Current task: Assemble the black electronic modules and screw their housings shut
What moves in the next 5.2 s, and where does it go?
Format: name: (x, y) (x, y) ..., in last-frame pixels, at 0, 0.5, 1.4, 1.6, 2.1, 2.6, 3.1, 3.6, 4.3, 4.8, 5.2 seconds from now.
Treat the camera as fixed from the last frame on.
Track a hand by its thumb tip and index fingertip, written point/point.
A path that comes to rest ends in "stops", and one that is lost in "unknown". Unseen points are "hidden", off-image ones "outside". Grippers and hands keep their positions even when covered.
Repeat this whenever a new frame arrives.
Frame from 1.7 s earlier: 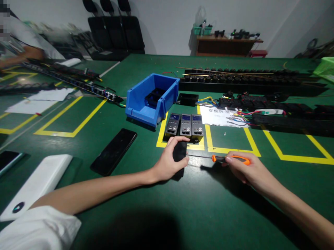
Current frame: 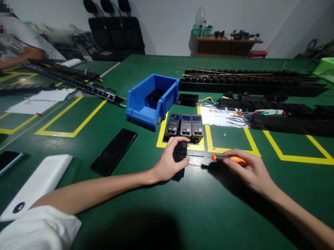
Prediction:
orange and black screwdriver: (218, 158) (218, 161) (218, 159) (217, 160) (217, 159) (216, 158) (217, 160) (217, 159) (217, 159) (218, 159) (214, 164)
right hand: (223, 161)/(222, 160) (224, 169)/(223, 163) (223, 162)/(221, 158) (225, 166)/(223, 163) (225, 156)/(220, 158) (221, 161)/(220, 160) (221, 165)/(223, 161) (223, 158)/(223, 164) (223, 164)/(223, 161) (229, 154)/(222, 156) (218, 165)/(217, 167)

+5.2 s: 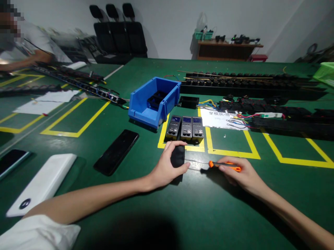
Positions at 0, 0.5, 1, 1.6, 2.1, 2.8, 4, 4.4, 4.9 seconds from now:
black electronic module: (177, 161) (173, 166) (174, 165) (173, 166) (174, 165) (174, 163) (191, 191) (192, 193) (187, 177)
orange and black screwdriver: (214, 165) (211, 169) (212, 169) (211, 169) (212, 167) (215, 168) (203, 161) (201, 162) (200, 153)
left hand: (188, 164)/(186, 146) (181, 167)/(182, 150) (182, 168)/(183, 151) (182, 168)/(183, 150) (183, 168)/(183, 150) (183, 170)/(174, 141) (185, 205)/(195, 211) (187, 201)/(203, 216) (192, 189)/(193, 158)
right hand: (218, 166)/(217, 168) (217, 176)/(211, 167) (221, 167)/(213, 167) (219, 175)/(211, 166) (220, 164)/(212, 162) (219, 170)/(213, 167) (208, 178)/(199, 167) (201, 188)/(198, 169) (199, 172)/(194, 156)

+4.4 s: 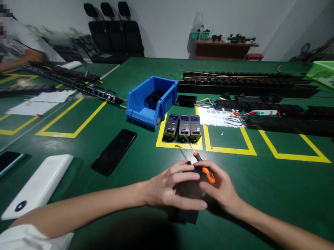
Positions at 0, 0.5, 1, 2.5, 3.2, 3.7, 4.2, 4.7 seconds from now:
black electronic module: (190, 189) (185, 174) (174, 163) (174, 171) stops
orange and black screwdriver: (199, 159) (198, 150) (217, 168) (214, 171) (215, 174) (215, 177) (214, 165) (214, 167)
left hand: (185, 197)/(201, 211) (190, 185)/(191, 155) (185, 167)/(179, 145) (186, 169)/(182, 155) (186, 172)/(186, 157) (187, 173)/(186, 158) (186, 170)/(184, 156) (186, 169)/(183, 155)
right hand: (199, 184)/(196, 166) (197, 168)/(192, 154) (219, 174)/(217, 167) (218, 171)/(212, 172) (217, 181)/(212, 175) (221, 181)/(213, 179) (221, 161)/(223, 175) (224, 172)/(219, 167)

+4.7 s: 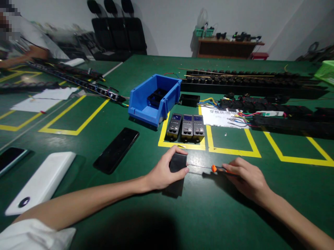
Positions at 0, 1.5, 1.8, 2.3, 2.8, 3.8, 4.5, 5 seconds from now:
right hand: (227, 174)/(223, 169) (227, 172)/(223, 169) (225, 166)/(222, 173) (226, 176)/(223, 174) (225, 167)/(222, 171) (222, 171)/(219, 170) (225, 169)/(222, 175) (226, 174)/(223, 170)

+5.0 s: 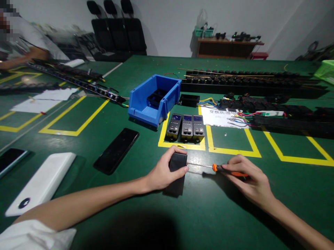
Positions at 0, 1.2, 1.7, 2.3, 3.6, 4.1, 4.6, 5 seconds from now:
right hand: (226, 174)/(223, 170) (224, 167)/(220, 170) (227, 175)/(223, 176) (222, 171)/(222, 173) (224, 175)/(227, 175) (222, 171)/(220, 174) (225, 176)/(225, 175) (225, 171)/(227, 169)

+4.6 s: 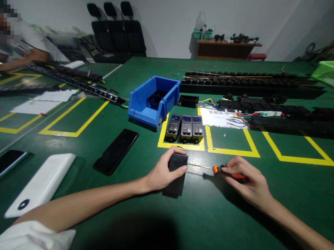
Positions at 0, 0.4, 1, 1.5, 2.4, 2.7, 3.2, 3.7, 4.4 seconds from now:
orange and black screwdriver: (218, 170) (219, 168) (214, 176) (214, 176) (213, 180) (213, 173) (213, 175) (215, 175) (212, 170)
right hand: (224, 176)/(224, 175) (224, 171)/(226, 169) (218, 178)/(221, 179) (217, 179)/(221, 181) (221, 182)/(221, 187) (221, 170)/(217, 169) (221, 180)/(214, 174) (224, 178)/(219, 179) (219, 176)/(216, 171)

